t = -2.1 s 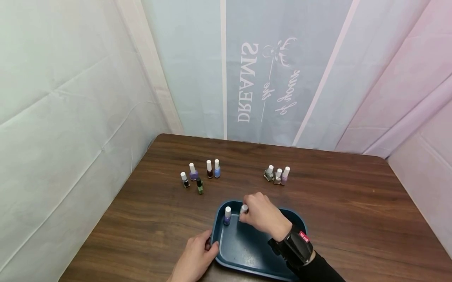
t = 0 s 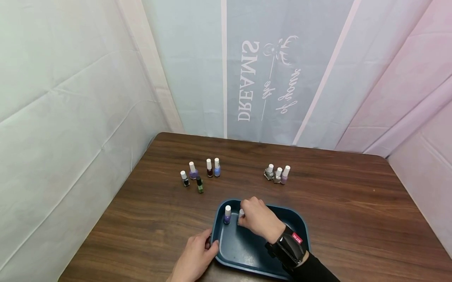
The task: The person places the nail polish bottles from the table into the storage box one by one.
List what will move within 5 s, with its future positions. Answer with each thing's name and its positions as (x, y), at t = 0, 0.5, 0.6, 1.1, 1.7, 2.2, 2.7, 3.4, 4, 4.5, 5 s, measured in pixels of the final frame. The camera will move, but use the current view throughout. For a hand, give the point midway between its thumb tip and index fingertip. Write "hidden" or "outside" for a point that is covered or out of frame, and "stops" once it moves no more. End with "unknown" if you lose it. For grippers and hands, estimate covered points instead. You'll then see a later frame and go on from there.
right hand: (247, 221) (247, 221) (247, 222) (247, 222) (246, 222) (247, 222) (248, 222) (251, 221) (264, 201) (287, 189) (299, 184)

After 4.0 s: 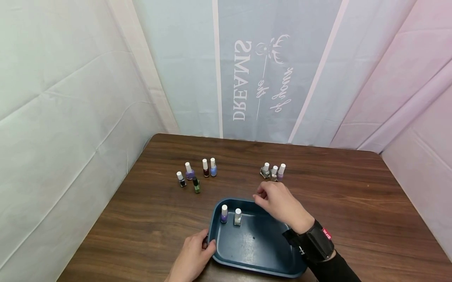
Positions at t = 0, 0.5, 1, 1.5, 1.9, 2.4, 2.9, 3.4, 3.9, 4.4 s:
right hand: (260, 199) (282, 187) (294, 182) (293, 178) (291, 176) (287, 174) stops

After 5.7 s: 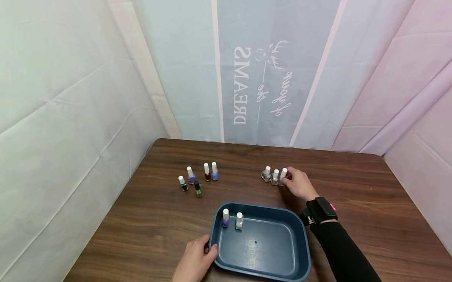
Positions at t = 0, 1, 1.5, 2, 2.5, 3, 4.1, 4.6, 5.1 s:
pink-lilac nail polish bottle with white cap: (282, 176) (286, 176) (288, 175) (289, 173) (287, 171) (282, 172) (273, 178) (270, 180) (267, 184)
right hand: (287, 179) (291, 179) (293, 178) (293, 176) (291, 175) (286, 176) (276, 181) (272, 184) (268, 187)

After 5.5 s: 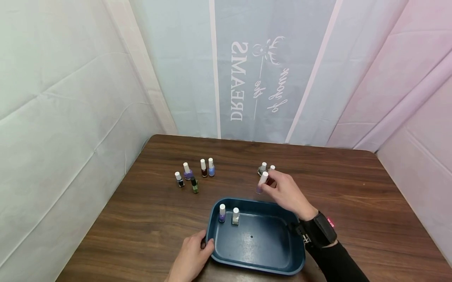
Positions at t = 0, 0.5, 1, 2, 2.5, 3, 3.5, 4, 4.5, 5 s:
pink-lilac nail polish bottle with white cap: (262, 182) (259, 186) (256, 189) (254, 196) (253, 200) (253, 203) (252, 206) (252, 208) stops
right hand: (263, 186) (261, 191) (259, 193) (255, 200) (254, 204) (254, 207) (255, 211) (254, 213) (253, 214) (253, 216)

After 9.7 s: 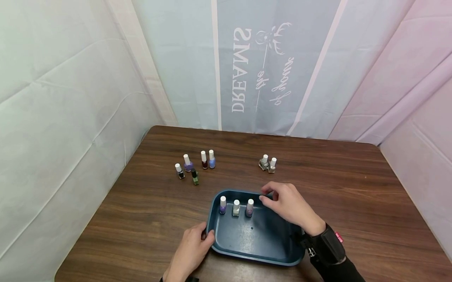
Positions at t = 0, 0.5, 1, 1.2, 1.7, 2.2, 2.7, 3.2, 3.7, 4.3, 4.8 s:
right hand: (265, 198) (274, 189) (281, 178) (283, 175) (288, 170) (285, 166) (282, 165) (278, 164) stops

